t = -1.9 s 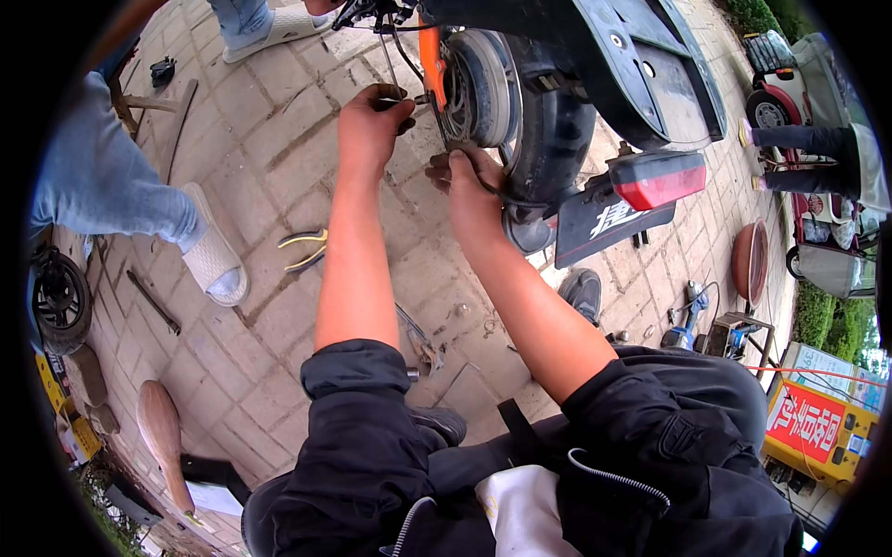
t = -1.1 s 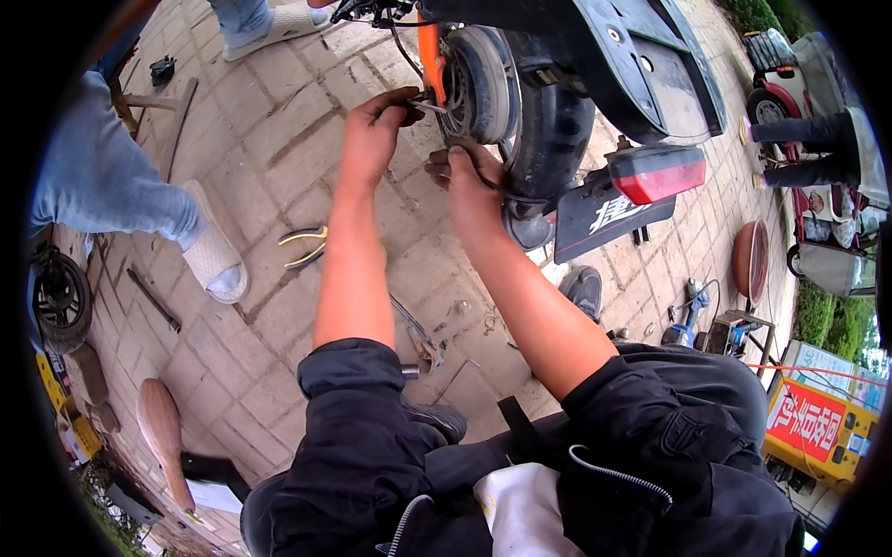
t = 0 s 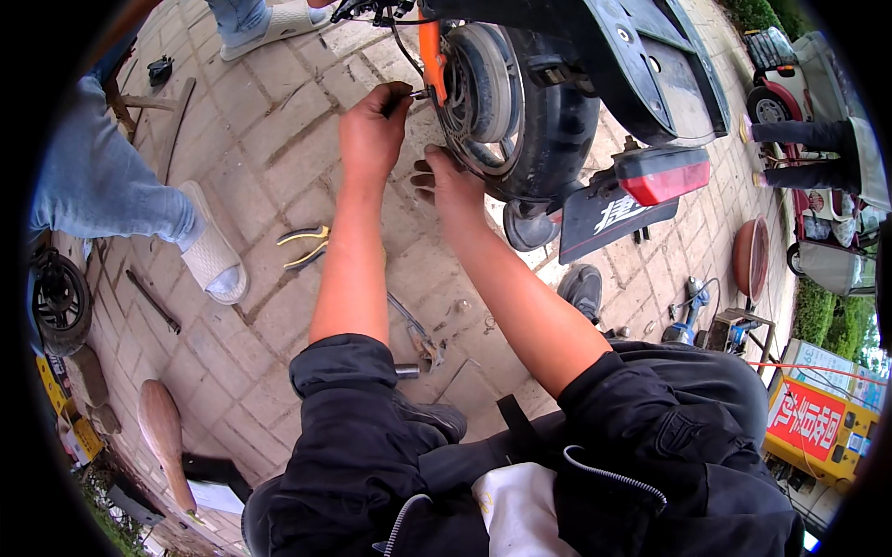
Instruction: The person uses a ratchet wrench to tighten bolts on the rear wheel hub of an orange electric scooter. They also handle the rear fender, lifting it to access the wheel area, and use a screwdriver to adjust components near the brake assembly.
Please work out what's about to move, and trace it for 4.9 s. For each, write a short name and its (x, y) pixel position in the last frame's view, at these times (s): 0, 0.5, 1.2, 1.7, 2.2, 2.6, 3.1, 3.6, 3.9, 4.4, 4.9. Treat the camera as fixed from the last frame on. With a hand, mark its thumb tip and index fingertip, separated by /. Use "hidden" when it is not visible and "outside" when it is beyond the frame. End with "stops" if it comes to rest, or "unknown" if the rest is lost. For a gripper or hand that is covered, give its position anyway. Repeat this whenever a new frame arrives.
silver L-shaped hex key: (413, 96) (410, 99) (400, 60) (397, 62) (395, 102) (389, 96) (388, 73) (388, 76) (422, 99) (421, 97) (417, 140)
left hand: (407, 100)/(404, 91) (408, 94)/(398, 83) (417, 94)/(404, 78) (416, 89)/(414, 89) (413, 130)/(412, 128) (409, 121)/(408, 120) (410, 97)/(409, 97) (409, 96)/(409, 97) (414, 89)/(413, 92) (414, 99)/(413, 91) (413, 101)/(415, 98)
right hand: (433, 150)/(429, 153) (416, 112)/(401, 120) (441, 138)/(427, 147) (458, 143)/(454, 136) (463, 163)/(459, 161) (465, 160)/(461, 158) (457, 145)/(454, 141) (456, 145)/(451, 142) stops

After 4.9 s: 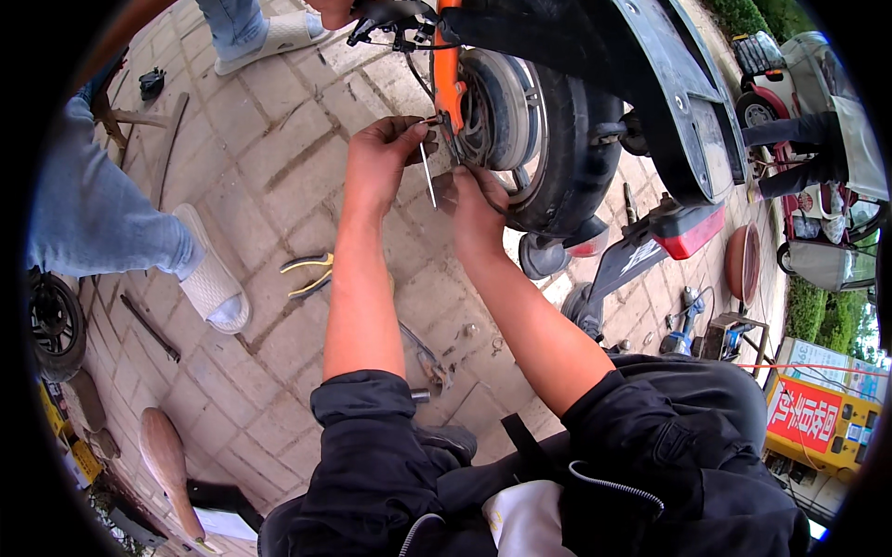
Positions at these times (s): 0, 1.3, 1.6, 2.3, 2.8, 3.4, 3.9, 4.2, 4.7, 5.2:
silver L-shaped hex key: (426, 167) (407, 92) (412, 90) (413, 81) (423, 110) (415, 134) (410, 103) (426, 152) (419, 106) (415, 125)
left hand: (422, 126)/(423, 122) (421, 120)/(414, 117) (423, 125)/(417, 121) (425, 94)/(424, 90) (419, 122)/(418, 107) (414, 146)/(397, 136) (418, 60)/(409, 49) (433, 174)/(433, 173) (399, 99)/(422, 75) (405, 123)/(417, 118)

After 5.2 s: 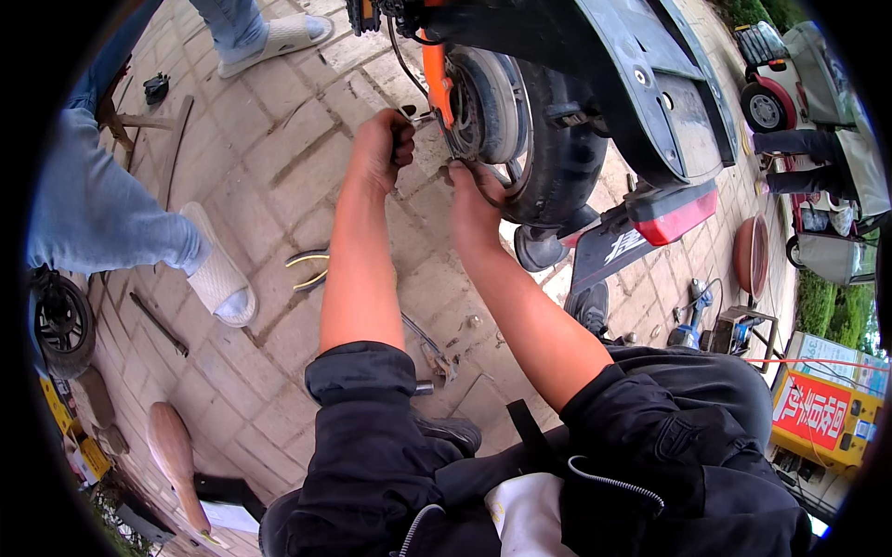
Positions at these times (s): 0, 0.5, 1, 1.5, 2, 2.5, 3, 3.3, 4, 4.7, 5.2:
silver L-shaped hex key: (414, 118) (412, 138) (411, 134) (415, 142) (418, 139) (430, 143) (424, 149) (420, 145) (415, 144) (411, 139) (411, 130)
left hand: (404, 116)/(416, 111) (411, 169)/(423, 166) (410, 158)/(426, 149) (402, 165)/(422, 168) (407, 131)/(425, 164) (440, 161)/(451, 168) (446, 192)/(426, 177) (439, 184)/(413, 176) (426, 166)/(395, 165) (417, 159)/(391, 153) (373, 126)/(400, 126)

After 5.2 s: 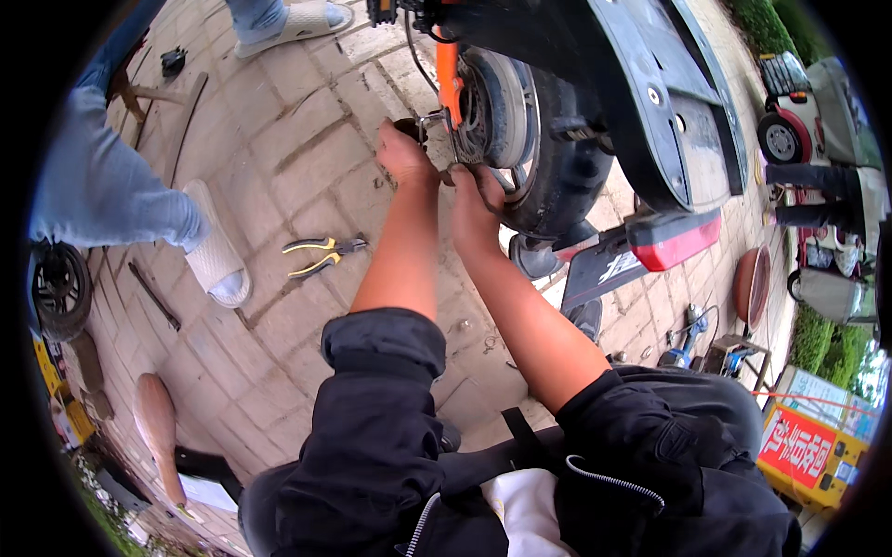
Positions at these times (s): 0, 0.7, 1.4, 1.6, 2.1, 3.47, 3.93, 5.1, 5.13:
silver L-shaped hex key: (421, 128) (423, 122) (429, 107) (429, 107) hidden hidden hidden (550, 122) (551, 122)
orange electric scooter with black rear rack: (567, 72) (567, 72) (567, 72) (567, 72) (567, 72) (567, 72) (498, 20) (682, 59) (683, 59)
left hand: (383, 120)/(410, 123) (373, 112)/(392, 117) (425, 112)/(430, 112) (424, 113)/(421, 110) (348, 173)/(368, 179) (349, 193)/(345, 198) (348, 158)/(343, 154) outside outside
right hand: (461, 169)/(452, 174) (460, 166)/(456, 177) (461, 155)/(453, 159) (458, 157)/(454, 163) (461, 162)/(459, 172) (445, 341)/(439, 338) (486, 364)/(481, 361) (555, 126)/(548, 121) (555, 126)/(550, 119)

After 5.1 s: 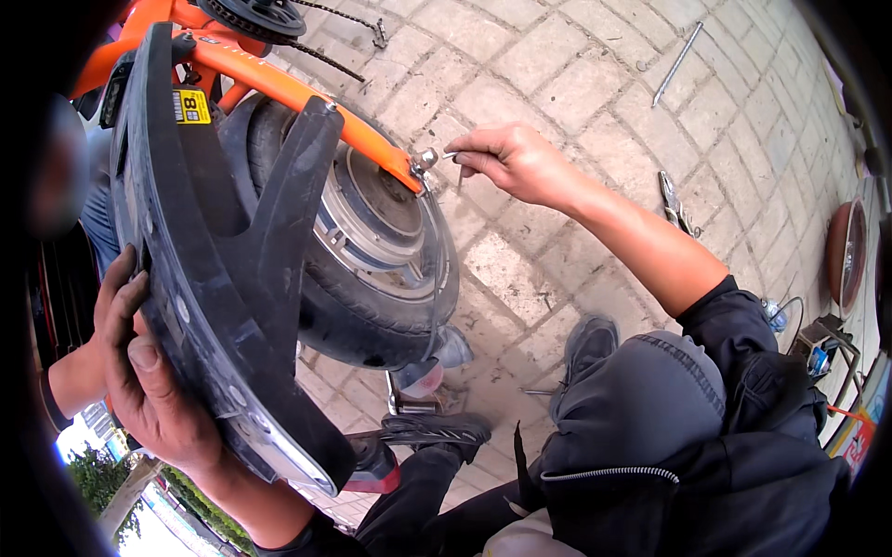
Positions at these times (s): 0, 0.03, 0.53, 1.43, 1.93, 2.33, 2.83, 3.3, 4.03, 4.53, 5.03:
silver L-shaped hex key: (456, 159) (455, 160) (444, 154) (432, 156) (431, 193) (463, 201) (406, 121) (457, 167) (411, 122) (431, 134) (431, 153)
orange electric scooter with black rear rack: (258, 209) (258, 209) (246, 226) (237, 230) (235, 234) (238, 229) (237, 230) (237, 224) (235, 225) stops
left hand: (131, 339)/(137, 275) (132, 337)/(138, 275) (152, 321)/(150, 272) (163, 318)/(157, 273) (166, 321)/(157, 281) (164, 321)/(156, 280) (166, 311)/(156, 271) (159, 308)/(153, 262) unknown
right hand: (461, 163)/(456, 157) (460, 163)/(454, 156) (443, 163)/(438, 156) (438, 162)/(434, 154) (463, 184)/(458, 178) (466, 157)/(478, 179) (431, 93)/(439, 121) (458, 138)/(474, 151) (389, 88)/(367, 91) (437, 135)/(406, 114) (435, 155)/(422, 138)

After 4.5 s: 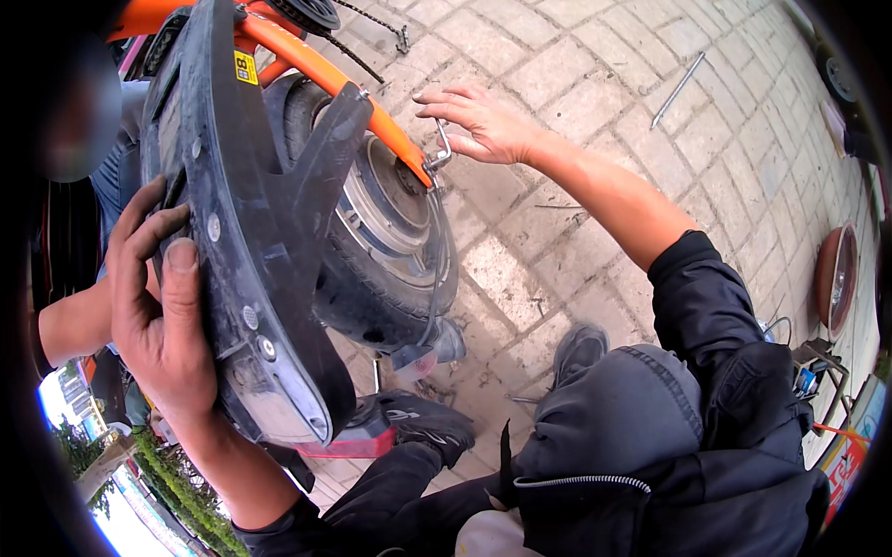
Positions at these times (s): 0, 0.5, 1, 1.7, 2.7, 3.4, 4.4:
silver L-shaped hex key: (445, 136) (443, 154) (458, 160) (467, 174) (472, 176) (459, 167) (462, 169)
orange electric scooter with black rear rack: (268, 175) (269, 166) (272, 162) (250, 180) (226, 173) (231, 174) (228, 152)
left hand: (179, 250)/(175, 213) (386, 469)/(234, 297) (401, 433)/(261, 265) (394, 412)/(274, 258) (382, 392)/(296, 253) (371, 392)/(283, 254) (389, 397)/(297, 253)
right hand: (451, 138)/(424, 115) (447, 155)/(436, 139) (457, 159)/(455, 160) (473, 182)/(472, 201) (475, 183)/(476, 211) (462, 166)/(454, 186) (465, 171)/(462, 193)

